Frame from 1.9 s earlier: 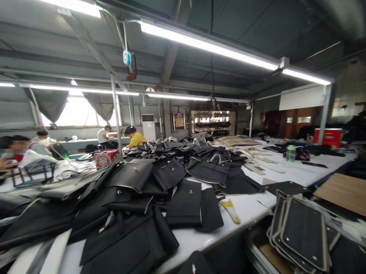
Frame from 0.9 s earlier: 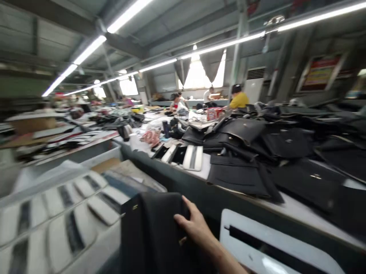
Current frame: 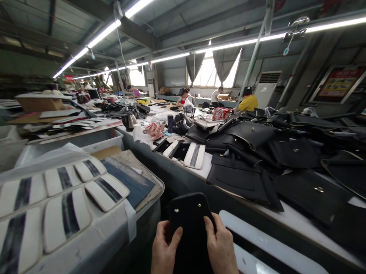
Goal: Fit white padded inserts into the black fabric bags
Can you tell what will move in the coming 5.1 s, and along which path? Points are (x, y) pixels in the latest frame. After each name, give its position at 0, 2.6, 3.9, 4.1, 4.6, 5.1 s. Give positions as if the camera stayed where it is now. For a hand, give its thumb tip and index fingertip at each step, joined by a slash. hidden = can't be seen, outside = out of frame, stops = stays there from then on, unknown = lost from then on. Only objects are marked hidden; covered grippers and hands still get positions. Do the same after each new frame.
black bag with metal studs: (190, 232) (157, 270) (179, 236) (180, 236) (183, 245) (174, 258)
right hand: (207, 216)/(204, 217) (183, 259)/(179, 260) (199, 229)/(202, 247) (202, 227)/(202, 240) (204, 234)/(203, 240) (194, 233)/(189, 227)

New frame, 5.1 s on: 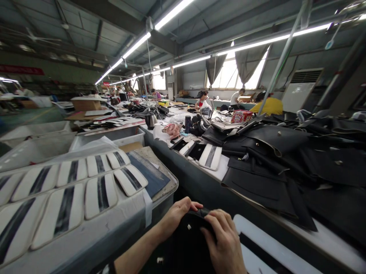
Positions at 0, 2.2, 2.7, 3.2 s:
black bag with metal studs: (188, 244) (202, 256) (195, 245) (192, 249)
left hand: (190, 198)/(197, 212) (205, 247)/(215, 217) (190, 207)/(200, 209) (197, 221)/(197, 210)

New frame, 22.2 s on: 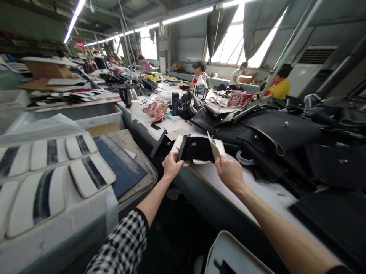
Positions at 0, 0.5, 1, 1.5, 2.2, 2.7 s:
white striped panel with black flap: (214, 148) (215, 152) (218, 158) (215, 155) (229, 134) (355, 156)
stack of white striped panels with black flaps: (177, 148) (179, 146) (179, 148) (180, 143) (190, 149) (192, 150)
left hand: (182, 161)/(178, 154) (182, 157)/(180, 153) (187, 161)/(186, 148) (189, 161)/(186, 145) (198, 161)/(204, 154) (209, 165)/(212, 158)

